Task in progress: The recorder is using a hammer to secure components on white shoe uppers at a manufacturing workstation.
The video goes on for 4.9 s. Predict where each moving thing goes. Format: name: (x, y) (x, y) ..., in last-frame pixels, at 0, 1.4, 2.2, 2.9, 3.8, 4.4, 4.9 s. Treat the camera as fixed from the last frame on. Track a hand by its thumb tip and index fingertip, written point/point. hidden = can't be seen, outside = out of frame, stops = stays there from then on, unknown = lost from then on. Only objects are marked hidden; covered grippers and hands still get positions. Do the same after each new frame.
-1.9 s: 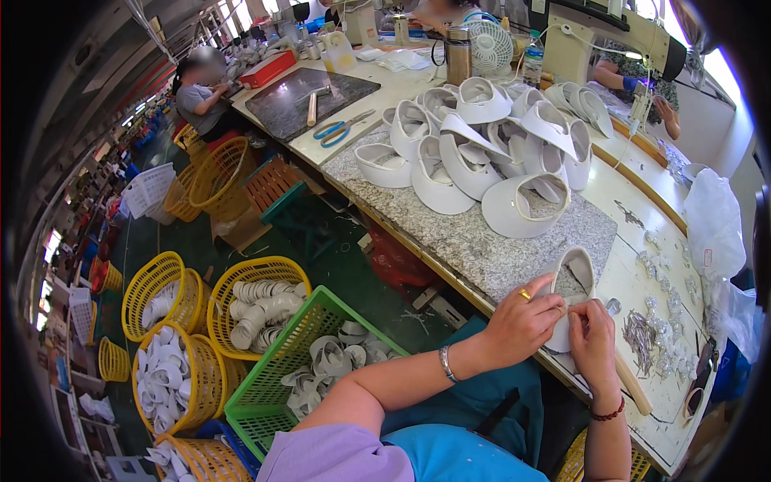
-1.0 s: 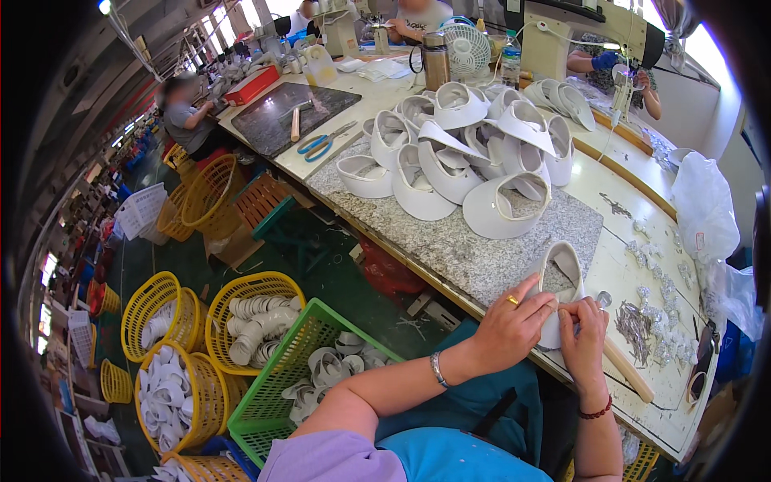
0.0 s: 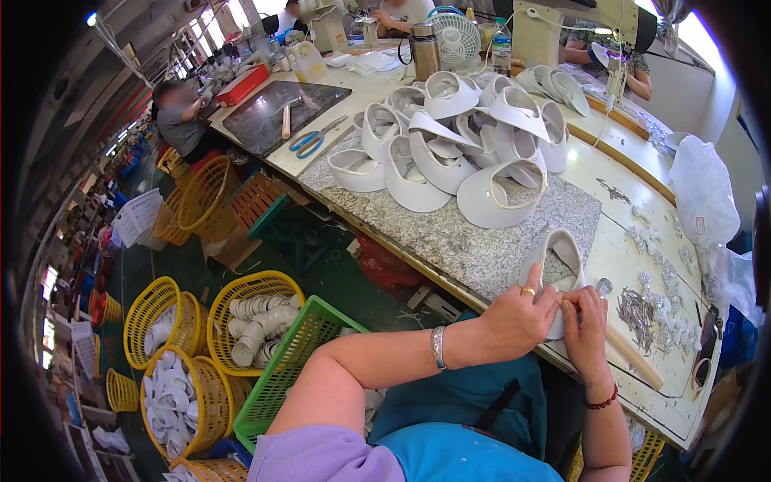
metal hammer with wooden handle: (616, 340) (616, 340) (616, 340) (624, 337) (602, 310) (612, 300) (612, 324)
left hand: (534, 318)/(548, 292) (538, 317)/(550, 289) (535, 320)/(550, 291) (531, 314)/(548, 286) (537, 316)/(542, 270) (534, 314)/(544, 267) (545, 302)/(552, 289)
right hand: (564, 303)/(564, 303) (558, 298)/(561, 297) (568, 304)/(568, 297) (610, 317)/(615, 295) (578, 304)/(580, 297) (598, 294)/(600, 282) (594, 320)/(596, 313)

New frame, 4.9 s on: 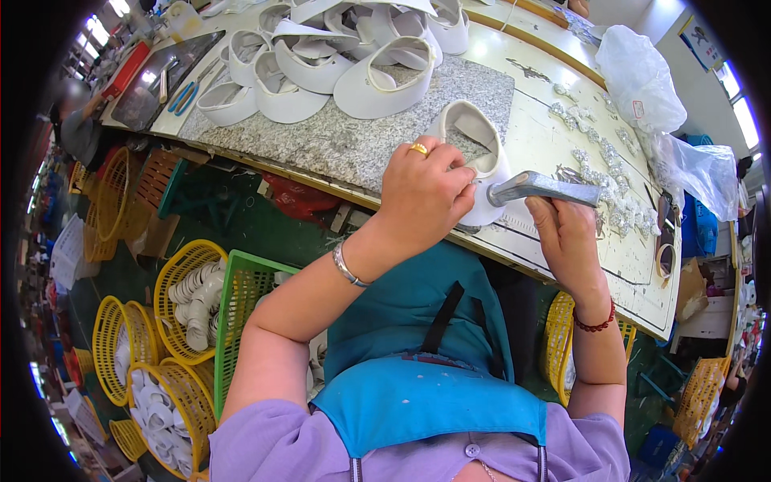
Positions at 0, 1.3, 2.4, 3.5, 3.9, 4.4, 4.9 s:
white shoe upper: (477, 163) (441, 150) (433, 142) (471, 164) stops
metal hammer with wooden handle: (554, 201) (535, 226) (533, 227) (550, 203) (550, 204) (547, 200) (561, 238)
left hand: (464, 189)/(470, 172) (429, 171)/(425, 165) (413, 154)/(408, 150) (458, 179)/(452, 174) (460, 180)/(450, 171) (461, 179)/(450, 170) (453, 192)/(454, 171)
right hand: (530, 202)/(531, 194) (486, 204)/(485, 200) (479, 196)/(488, 182) (515, 202)/(526, 196) (514, 203)/(524, 197) (514, 200)/(524, 195) (527, 213)/(534, 186)

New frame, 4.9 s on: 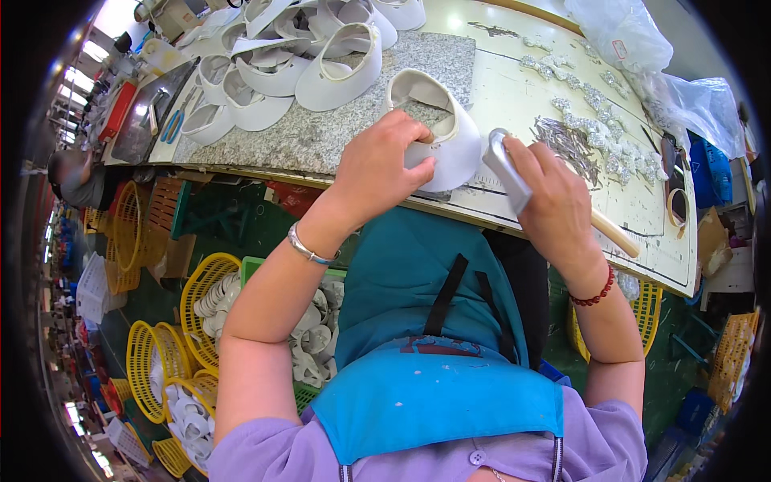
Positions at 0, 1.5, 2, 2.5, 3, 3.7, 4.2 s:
white shoe upper: (438, 133) (430, 123) (428, 123) (427, 125) (428, 120) (430, 125) (433, 126)
metal hammer with wooden handle: (548, 193) (510, 187) stops
right hand: (506, 172)/(507, 141) (456, 153)/(460, 146) (458, 150)/(457, 145) (450, 139)/(457, 137) (452, 134)/(457, 135) (463, 150)/(453, 138) (465, 160)/(452, 139)

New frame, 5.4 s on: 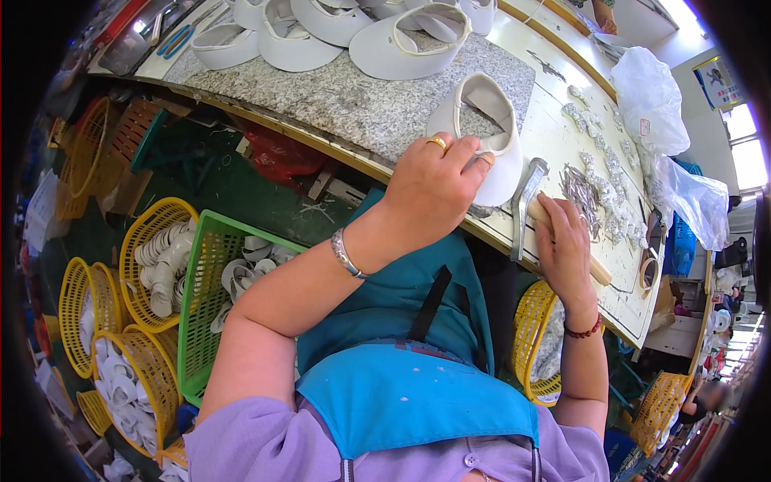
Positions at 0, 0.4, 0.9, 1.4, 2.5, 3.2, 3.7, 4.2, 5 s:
white shoe upper: (484, 139) (478, 135) (477, 128) (468, 127) (476, 129) stops
metal hammer with wooden handle: (551, 225) (575, 190) (554, 175) (560, 161) (574, 222) (570, 225) (546, 218) stops
left hand: (463, 179)/(487, 157) (462, 172)/(486, 138) (463, 172)/(483, 124) (463, 169)/(478, 116) (470, 155)/(468, 144) (464, 148)/(461, 147) (463, 148)/(458, 145) (459, 139)/(453, 137) (466, 141)/(460, 138)
right hand: (539, 225)/(541, 199) (566, 196)/(558, 185) (544, 175)/(540, 167) (549, 169)/(546, 161) (566, 220)/(560, 212) (561, 223)/(555, 216) (523, 209)/(530, 177) stops

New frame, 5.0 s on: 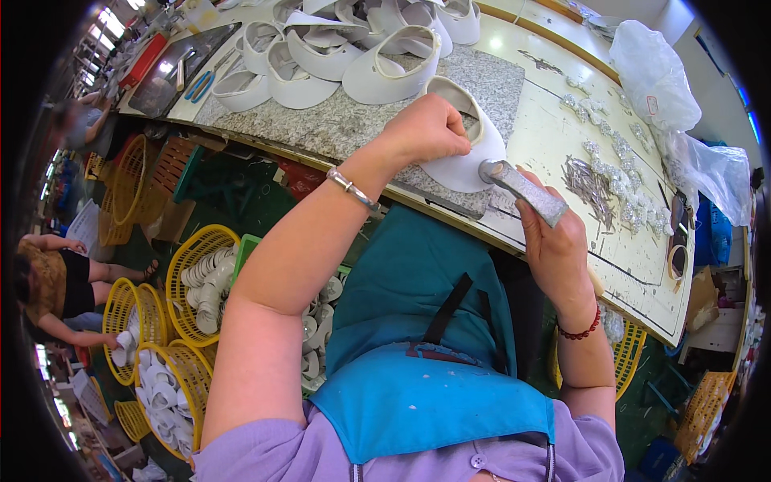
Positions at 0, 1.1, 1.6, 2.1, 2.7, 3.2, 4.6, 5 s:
right hand: (518, 209)/(517, 171) (533, 201)/(530, 176) stops

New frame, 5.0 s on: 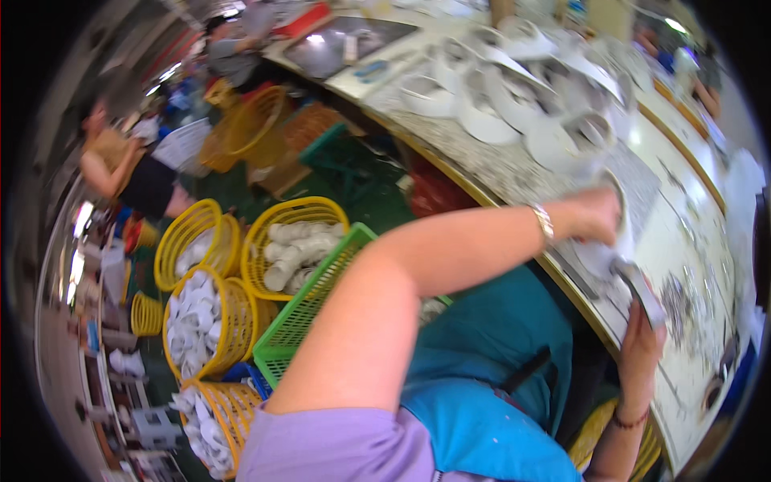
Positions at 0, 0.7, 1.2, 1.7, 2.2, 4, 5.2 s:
white shoe upper: (608, 231) (599, 224) (601, 220) (601, 219) (599, 218) (571, 235) (581, 224)
metal hammer with wooden handle: (642, 308) (653, 268) (659, 242) (643, 252) (665, 250) (697, 290) (705, 279)
left hand: (601, 240)/(596, 235) (583, 238)/(590, 232) (585, 241)/(590, 235) (586, 239)/(589, 232) (585, 236)/(589, 228) (562, 267)/(566, 242) (576, 243)/(579, 227)
right hand: (635, 303)/(639, 279) (644, 270)/(643, 263) (645, 247)/(645, 234) (635, 254)/(635, 247) (657, 255)/(654, 243) (681, 273)/(683, 256) (703, 269)/(707, 255)

